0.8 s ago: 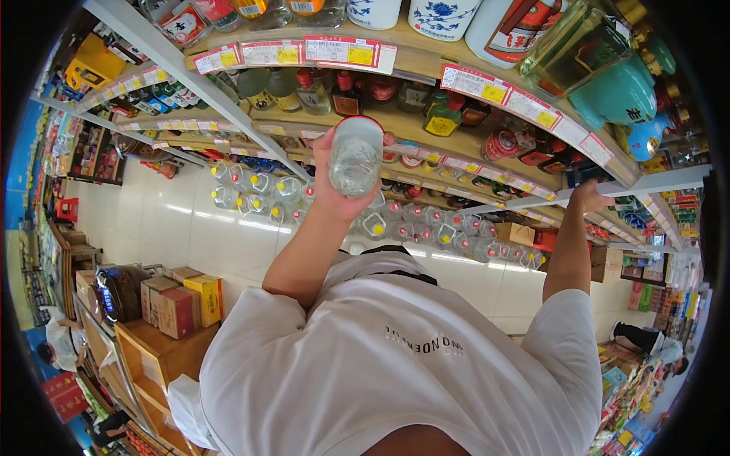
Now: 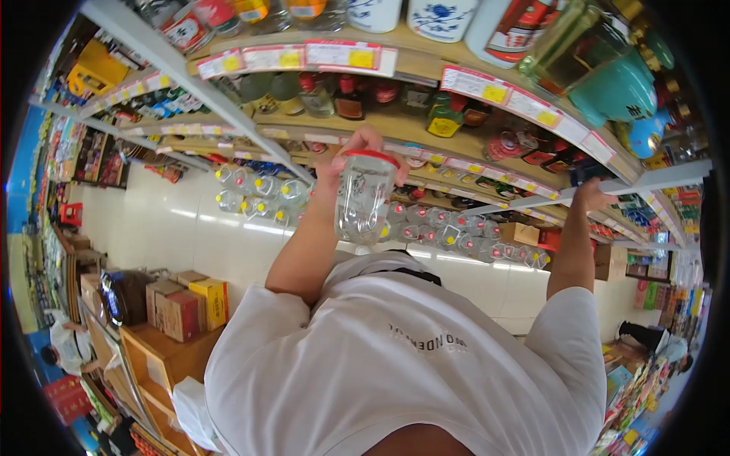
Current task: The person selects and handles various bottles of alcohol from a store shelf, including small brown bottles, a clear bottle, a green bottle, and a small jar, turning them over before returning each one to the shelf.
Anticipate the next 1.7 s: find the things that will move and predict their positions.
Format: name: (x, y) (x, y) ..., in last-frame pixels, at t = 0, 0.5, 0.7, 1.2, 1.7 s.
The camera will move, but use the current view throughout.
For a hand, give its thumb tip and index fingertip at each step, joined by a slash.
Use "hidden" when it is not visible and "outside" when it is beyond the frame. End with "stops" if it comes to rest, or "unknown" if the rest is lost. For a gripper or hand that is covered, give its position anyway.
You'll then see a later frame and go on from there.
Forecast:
small clear glass jar with red lid: (365, 196) (458, 149) (483, 139) (489, 137) (493, 137)
left hand: (343, 153)/(376, 147) (467, 163)/(458, 137) (490, 153)/(484, 128) (493, 147)/(488, 123) (493, 144)/(492, 125)

